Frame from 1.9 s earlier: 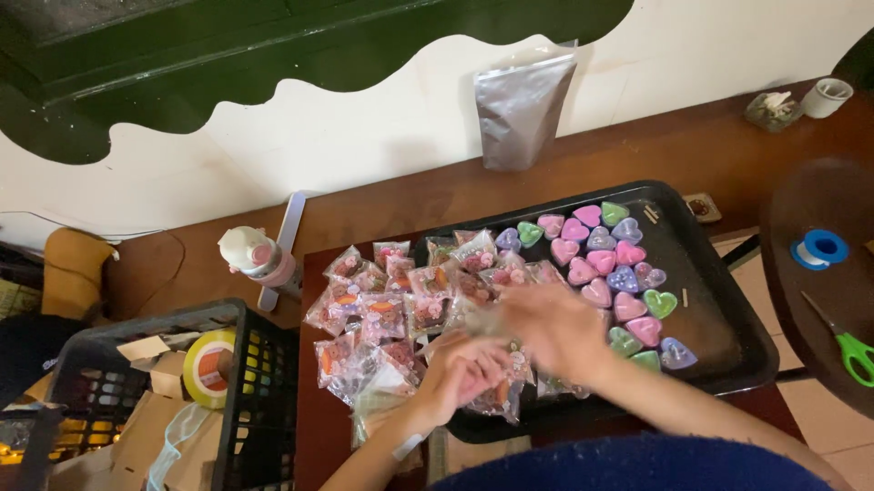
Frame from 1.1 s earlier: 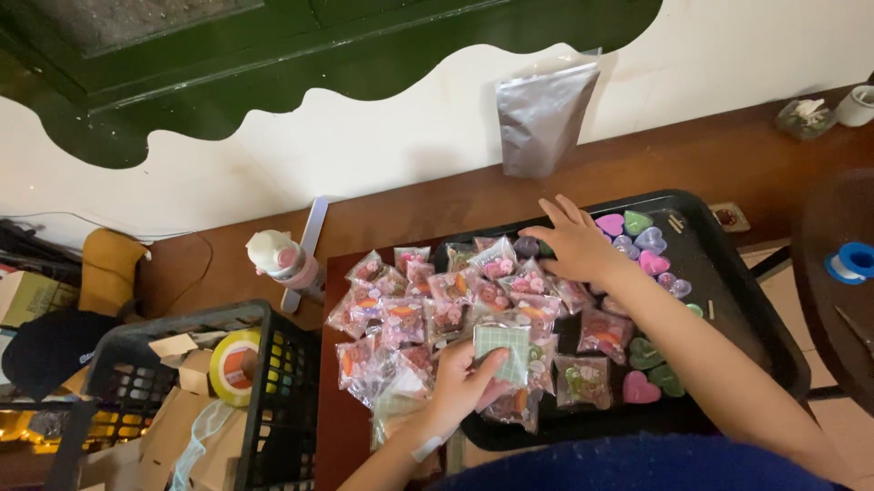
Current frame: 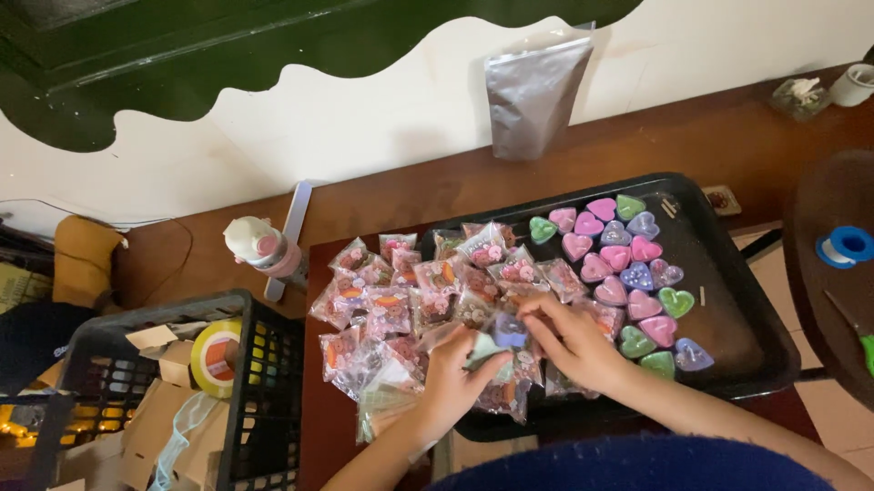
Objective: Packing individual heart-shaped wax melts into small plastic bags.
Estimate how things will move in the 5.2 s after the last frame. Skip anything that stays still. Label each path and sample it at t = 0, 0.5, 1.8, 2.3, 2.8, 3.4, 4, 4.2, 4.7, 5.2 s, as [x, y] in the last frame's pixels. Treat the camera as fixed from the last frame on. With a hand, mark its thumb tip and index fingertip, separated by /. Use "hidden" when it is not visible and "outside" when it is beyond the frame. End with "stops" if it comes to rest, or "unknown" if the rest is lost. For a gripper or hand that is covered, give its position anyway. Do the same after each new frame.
purple heart-shaped wax melt: [509, 331] [511, 324] [507, 346] [494, 345] [503, 351] [495, 349] [488, 338] [489, 340] [500, 334] [500, 330]
small green checkered plastic bag: [489, 355] [492, 356] [496, 363] [482, 362] [495, 369] [495, 363] [489, 356] [491, 356] [509, 352] [508, 346]
bunch of small pink plastic bags: [442, 338] [442, 341] [442, 342] [440, 336] [443, 341] [449, 353] [438, 349] [439, 349] [457, 360] [451, 356]
left hand: [508, 359]/[491, 349] [511, 363]/[494, 347] [516, 372]/[497, 334] [501, 360]/[494, 330] [506, 363]/[499, 335] [503, 365]/[463, 316] [497, 360]/[465, 317] [495, 359]/[456, 309] [483, 349]/[476, 338] [481, 347]/[478, 343]
right hand: [527, 329]/[525, 319] [516, 346]/[511, 307] [522, 352]/[518, 331] [520, 351]/[504, 340] [524, 341]/[527, 324] [525, 338]/[530, 319] [516, 351]/[510, 337] [519, 347]/[517, 341] [529, 336]/[524, 336] [532, 328]/[529, 333]

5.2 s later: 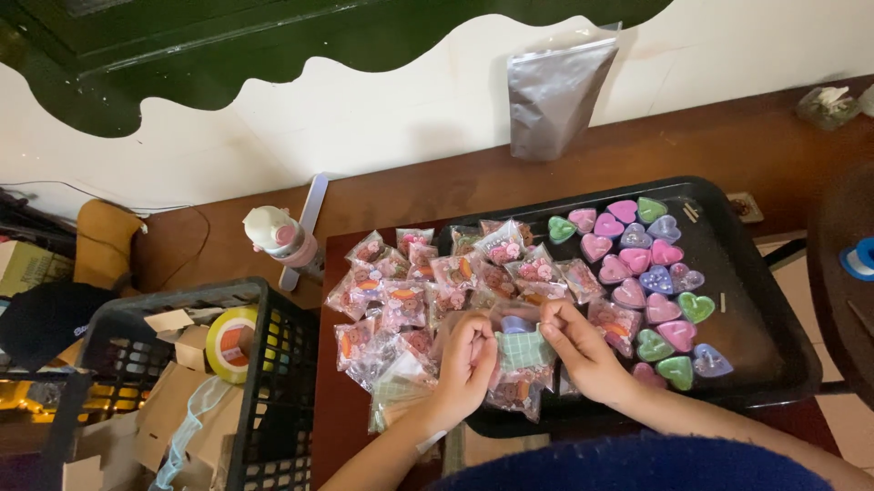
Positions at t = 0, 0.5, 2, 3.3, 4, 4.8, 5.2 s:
purple heart-shaped wax melt: [515, 327] [516, 347] hidden [527, 315] [513, 326] [509, 329] [513, 336]
small green checkered plastic bag: [522, 344] [516, 349] [522, 351] [523, 313] [515, 325] [511, 329] [515, 338]
bunch of small pink plastic bags: [464, 351] [456, 348] [476, 364] [482, 355] [471, 352] stops
left hand: [495, 343]/[492, 339] [493, 357]/[489, 351] [496, 335]/[505, 335] [493, 337]/[484, 317] [506, 346]/[501, 332] [511, 357]/[493, 330] [515, 358]/[494, 339]
right hand: [547, 327]/[544, 332] [542, 349]/[544, 347] [543, 325]/[536, 326] [534, 339]/[530, 304] [549, 326]/[536, 314] [542, 339]/[538, 326] [540, 337]/[522, 318]

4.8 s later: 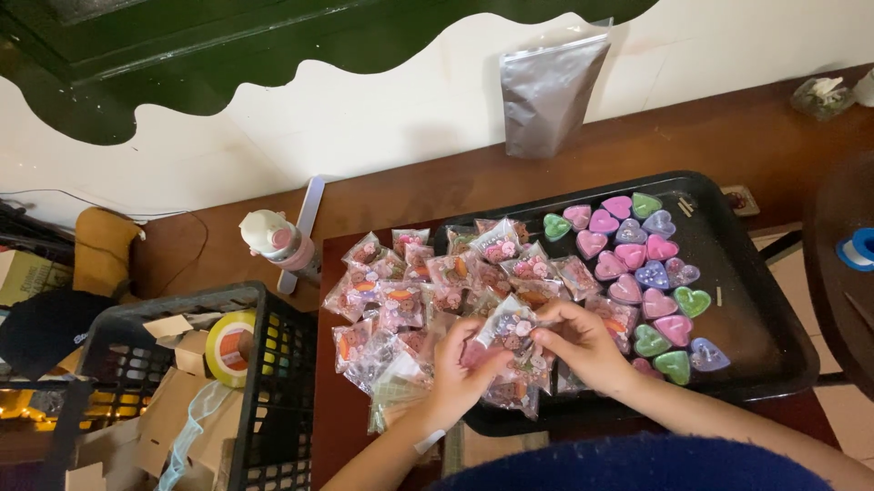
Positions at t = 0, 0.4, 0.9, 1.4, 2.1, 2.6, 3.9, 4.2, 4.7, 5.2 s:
left hand: [508, 355]/[491, 329] [512, 357]/[491, 337] [510, 353]/[491, 333] [497, 349]/[492, 328] [509, 350]/[499, 332] [501, 352]/[492, 323] [513, 355]/[495, 314] [509, 352]/[498, 320] [490, 336]/[487, 319] [514, 355]/[496, 322]
right hand: [539, 336]/[535, 324] [537, 335]/[519, 316] [539, 344]/[529, 315] [539, 340]/[533, 320] [534, 346]/[526, 309] [535, 347]/[524, 315] [532, 344]/[538, 339] [539, 339]/[537, 330] stops

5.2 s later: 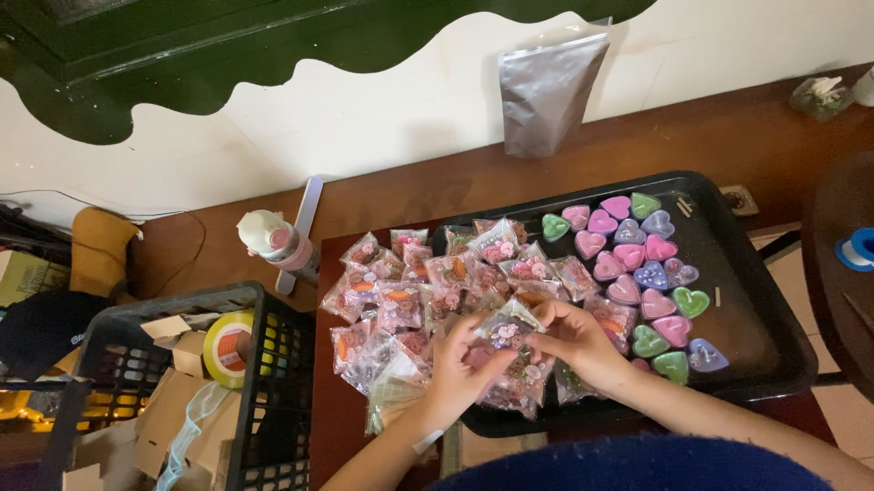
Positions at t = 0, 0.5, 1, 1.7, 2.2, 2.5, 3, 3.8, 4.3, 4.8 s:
purple heart-shaped wax melt: [505, 333] [504, 328] [512, 339] [509, 330] [508, 322] [512, 325] [514, 326] [516, 328] [542, 279] hidden
small green checkered plastic bag: [507, 327] [507, 324] [514, 335] [512, 322] [508, 318] [512, 322] [513, 324] [515, 324] [539, 275] [488, 314]
bunch of small pink plastic bags: [475, 355] [476, 353] [471, 355] [479, 357] [474, 350] [476, 352] [474, 354] [470, 352] [449, 345] [457, 345]
left hand: [512, 354]/[494, 321] [517, 356]/[496, 324] [501, 356]/[495, 335] [492, 340]/[484, 321] [495, 342]/[480, 323] [496, 342]/[482, 322] [500, 342]/[492, 317] [503, 347]/[493, 332] [523, 362]/[523, 352] [523, 393]/[509, 395]
right hand: [532, 340]/[541, 331] [532, 334]/[535, 329] [533, 337]/[520, 323] [523, 356]/[521, 306] [527, 349]/[524, 301] [527, 351]/[525, 302] [540, 336]/[525, 304] [538, 343]/[527, 305] [570, 288]/[564, 258] [518, 379]/[503, 354]

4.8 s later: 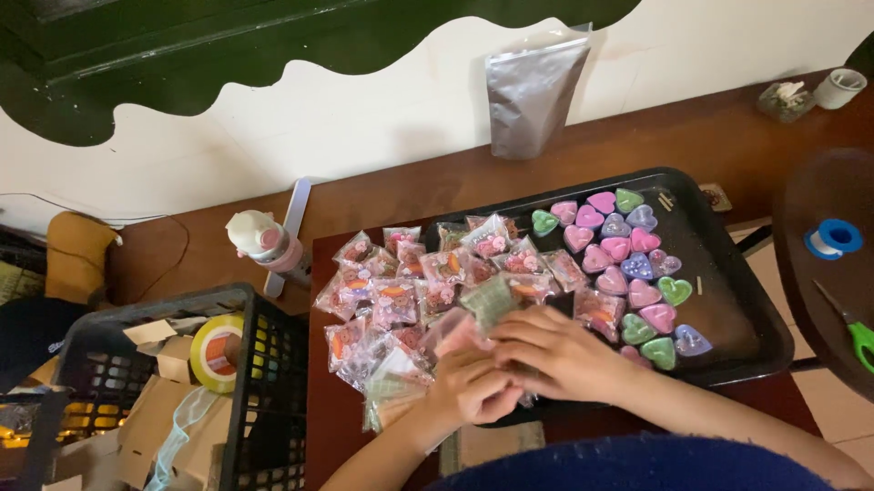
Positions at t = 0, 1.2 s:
bunch of small pink plastic bags: [452, 337] [492, 341]
left hand: [518, 381]/[504, 384] [534, 418]/[535, 378]
right hand: [513, 367]/[498, 343] [508, 331]/[506, 320]

